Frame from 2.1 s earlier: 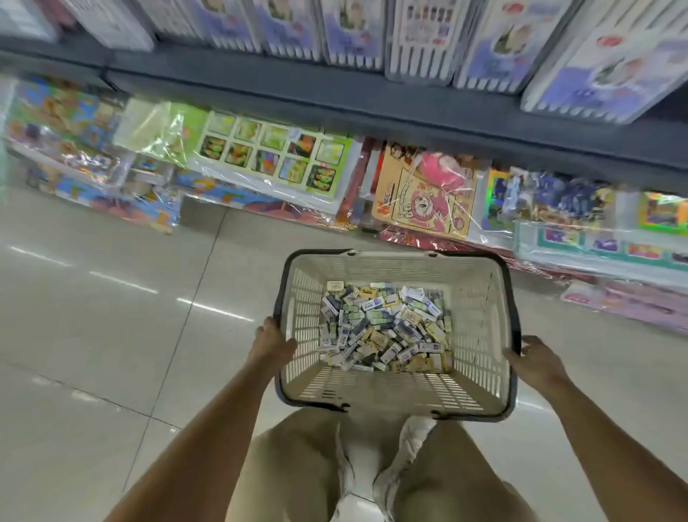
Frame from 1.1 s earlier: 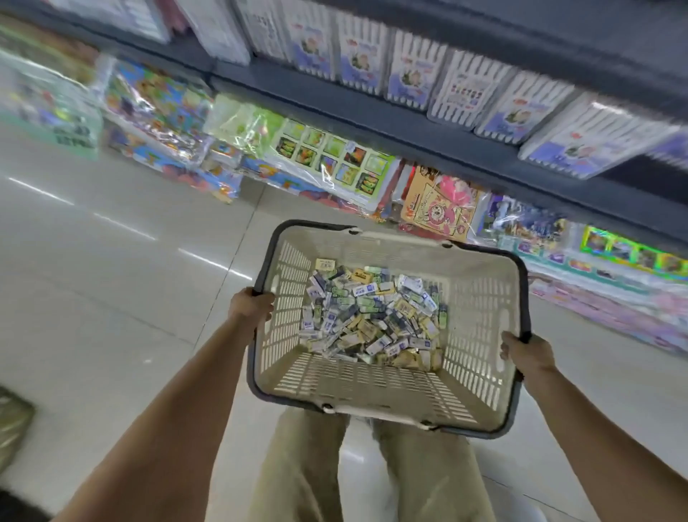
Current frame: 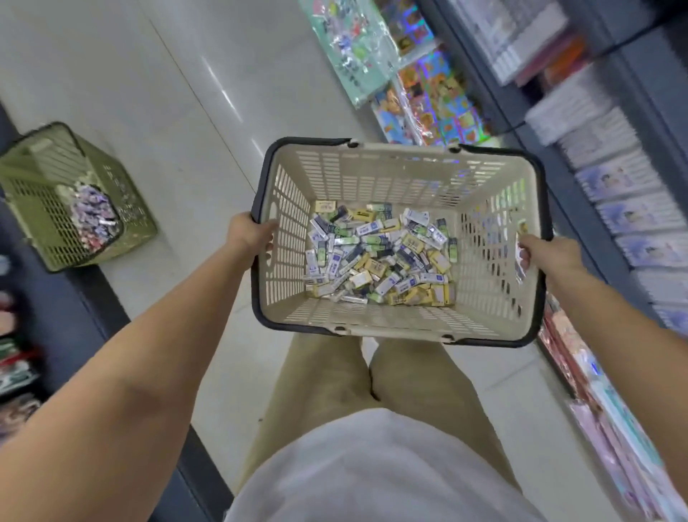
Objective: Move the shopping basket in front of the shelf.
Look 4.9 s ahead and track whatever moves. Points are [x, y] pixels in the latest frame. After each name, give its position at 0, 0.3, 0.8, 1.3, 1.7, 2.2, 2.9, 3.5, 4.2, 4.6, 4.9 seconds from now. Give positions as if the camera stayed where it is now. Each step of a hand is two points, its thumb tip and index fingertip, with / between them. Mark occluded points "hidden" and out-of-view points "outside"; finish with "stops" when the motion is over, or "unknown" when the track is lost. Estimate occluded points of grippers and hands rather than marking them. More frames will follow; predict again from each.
beige shopping basket with black rim: [398, 245] [334, 152] [243, 19] outside outside outside outside outside outside outside outside
left hand: [271, 218]/[265, 221] [204, 133]/[198, 138] outside outside outside outside outside outside outside outside outside
right hand: [516, 237]/[518, 245] [442, 113]/[447, 113] outside outside outside outside outside outside outside outside outside

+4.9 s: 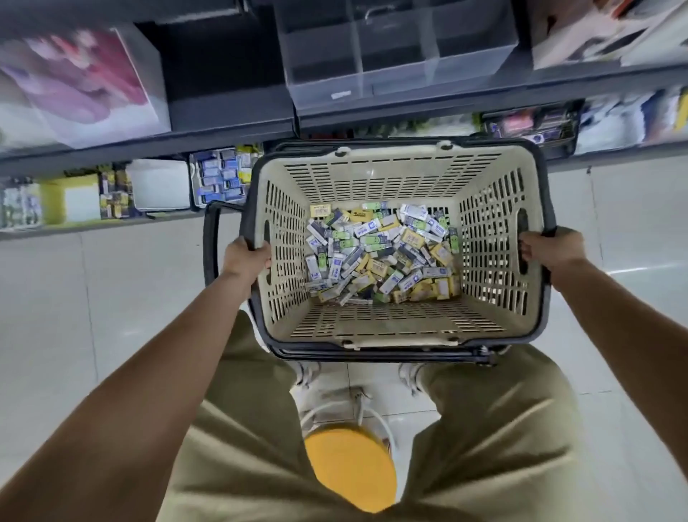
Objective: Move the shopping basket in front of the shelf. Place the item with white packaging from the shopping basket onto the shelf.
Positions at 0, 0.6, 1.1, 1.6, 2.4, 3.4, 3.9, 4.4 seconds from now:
white eraser with blue label: hidden hidden [381, 215] [384, 221] [372, 212] [346, 211] [347, 204] [337, 202]
white eraser with blue label: [414, 212] [414, 212] [412, 209] [394, 221] [386, 214] [357, 211] [354, 206] [345, 202]
white eraser with blue label: hidden hidden [409, 216] hidden hidden [395, 211] [363, 201] [356, 201]
white eraser with blue label: hidden hidden hidden hidden hidden hidden [403, 220] [390, 209]
left hand: [265, 244]/[262, 250] [359, 234]/[351, 212] [388, 221]/[382, 208] [388, 222]/[389, 212] [384, 215]/[382, 209] [356, 208]/[355, 204] [366, 208]/[358, 197] [359, 209]/[340, 188]
right hand: [524, 238]/[524, 242] [454, 231]/[461, 210] [415, 214]/[419, 207] [388, 231]/[393, 232] [383, 224]/[379, 218] [398, 212]/[395, 210] [415, 206]/[411, 212] [400, 208]/[395, 204]

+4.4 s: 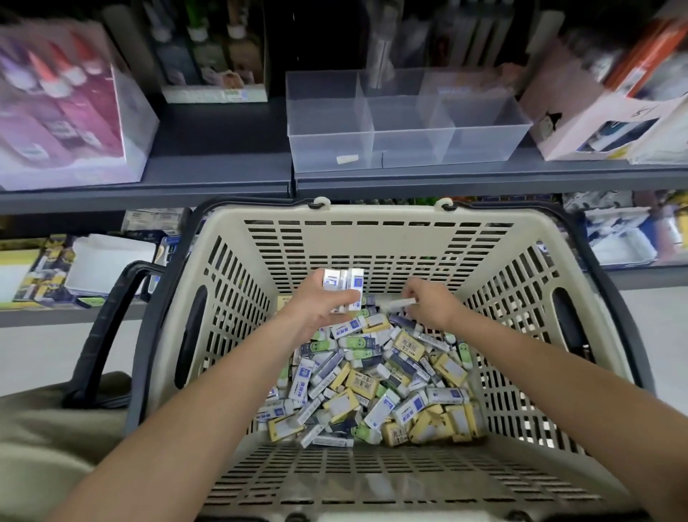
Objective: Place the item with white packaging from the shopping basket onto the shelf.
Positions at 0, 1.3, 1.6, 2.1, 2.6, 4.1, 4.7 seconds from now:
white eraser with blue label: [332, 287] [261, 149] [243, 143] [255, 146] [247, 139] [249, 138] [259, 133]
white eraser with blue label: [343, 286] [271, 136] [251, 131] [265, 133] [257, 124] [283, 95] [299, 137]
white eraser with blue label: [356, 288] [288, 136] [266, 128] [281, 131] [277, 125] [302, 135] [302, 135]
white eraser with blue label: [398, 305] [320, 103] [302, 150] [303, 155] stops
left hand: [361, 295]/[336, 274] [290, 143]/[272, 130] [273, 128]/[256, 120] [287, 135]/[269, 125] [275, 128]/[262, 117] [252, 120]/[258, 117] [255, 136]/[261, 117]
right hand: [409, 305]/[404, 300] [331, 99]/[327, 97] [300, 141]/[299, 140] [309, 150]/[294, 149] [292, 131]/[295, 119] [303, 74]/[294, 72] [302, 124]/[297, 127]

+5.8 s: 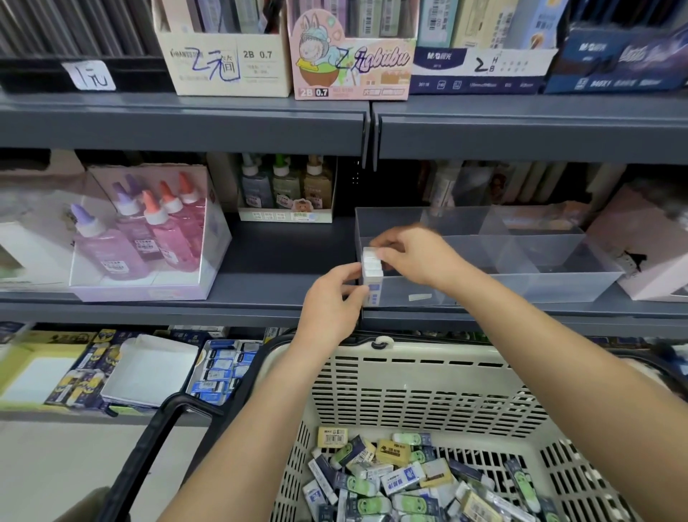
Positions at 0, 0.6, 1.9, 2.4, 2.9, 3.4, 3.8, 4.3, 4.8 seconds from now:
white eraser with blue label: hidden hidden [378, 466] [387, 446] [395, 458] [339, 439] [360, 488] [352, 464] [359, 467]
white eraser with blue label: [402, 478] [402, 478] [411, 476] [426, 464] [408, 460] [354, 441] [369, 488] [360, 478] [371, 473]
white eraser with blue label: hidden hidden hidden hidden hidden outside [382, 482] [371, 450] [381, 461]
white eraser with blue label: hidden hidden hidden hidden hidden hidden hidden outside [407, 485]
left hand: [364, 286]/[365, 261] [368, 284]/[373, 256] [372, 475]/[368, 452] [388, 441]/[388, 427] [414, 444]/[414, 446] [364, 429]/[362, 424] [393, 463]/[390, 473] [388, 464]/[372, 448] [393, 469]/[391, 457]
right hand: [376, 249]/[370, 244] [373, 283]/[367, 256] [432, 472]/[413, 452] [426, 455]/[423, 450] [415, 438]/[416, 432] outside/[356, 508] [397, 468]/[396, 461] outside [413, 462]/[406, 460]

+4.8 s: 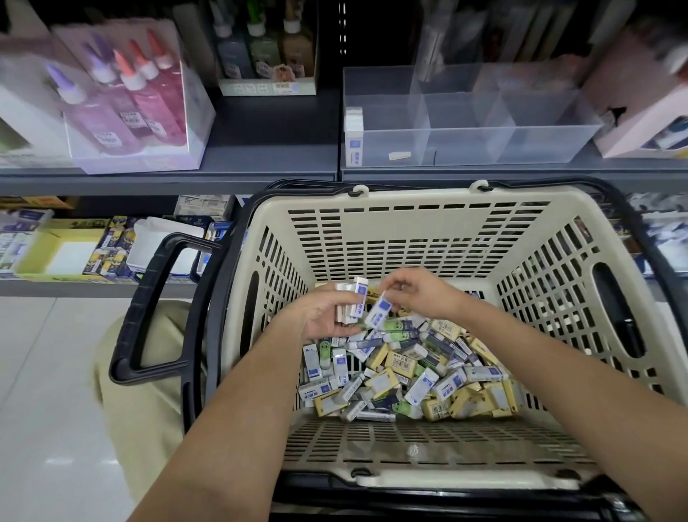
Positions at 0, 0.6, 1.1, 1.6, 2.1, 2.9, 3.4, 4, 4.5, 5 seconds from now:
white eraser with blue label: [342, 301] [353, 305] [356, 302] [344, 207] [300, 123] [295, 131] [290, 130] [304, 130] stops
white eraser with blue label: [349, 301] [359, 307] [361, 304] [352, 209] [308, 120] [301, 127] [306, 143] [313, 126] stops
white eraser with blue label: [359, 297] [364, 305] [366, 301] [364, 215] [321, 127] [314, 133] [302, 125] [326, 131] stops
white eraser with blue label: [378, 311] [374, 311] [378, 307] [377, 218] [335, 127] [328, 128] [372, 91] [366, 143] [365, 76] [349, 108]
white eraser with blue label: [421, 386] [421, 386] [420, 388] [406, 270] [384, 123] [351, 114] [347, 99] stops
left hand: [368, 301]/[368, 295] [377, 318]/[375, 304] [382, 312]/[378, 301] [378, 223]/[366, 203] [332, 128]/[315, 110] [329, 126]/[313, 117] [312, 111]/[312, 118] [330, 125]/[324, 117] stops
right hand: [384, 295]/[379, 295] [435, 368]/[433, 363] [432, 375]/[430, 368] [418, 270]/[410, 258] [399, 113]/[397, 109] [356, 99]/[348, 98] [382, 72]/[377, 67] [364, 137]/[363, 139] [370, 71]/[365, 64] [356, 100]/[351, 101]

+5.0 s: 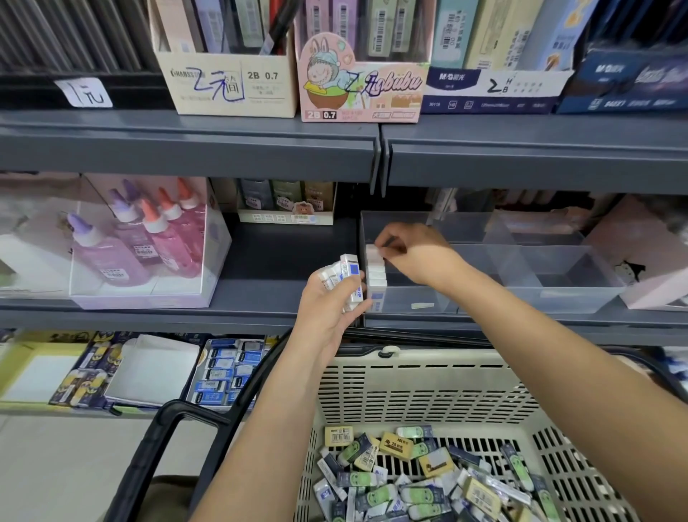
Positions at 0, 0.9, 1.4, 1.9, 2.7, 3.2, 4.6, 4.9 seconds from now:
white eraser with blue label: [329, 278] [328, 279] [335, 275] [345, 276] [368, 272] [408, 248] [397, 272] [397, 272]
white eraser with blue label: [339, 277] [348, 279] [354, 272] [397, 268] [396, 274] stops
white eraser with blue label: [351, 280] [401, 276] [396, 293] stops
left hand: [359, 276]/[348, 264] [352, 277]/[350, 266] [351, 275]/[352, 262] [356, 275]/[359, 265] [370, 282]/[369, 259] [376, 292]/[366, 268] [351, 432]/[352, 424] [347, 471]/[350, 453]
right hand: [380, 246]/[374, 247] [404, 264]/[401, 266] [392, 294]/[385, 277] [417, 242]/[410, 241] [395, 250]/[389, 261] [419, 237]/[418, 233] outside outside/[384, 510]

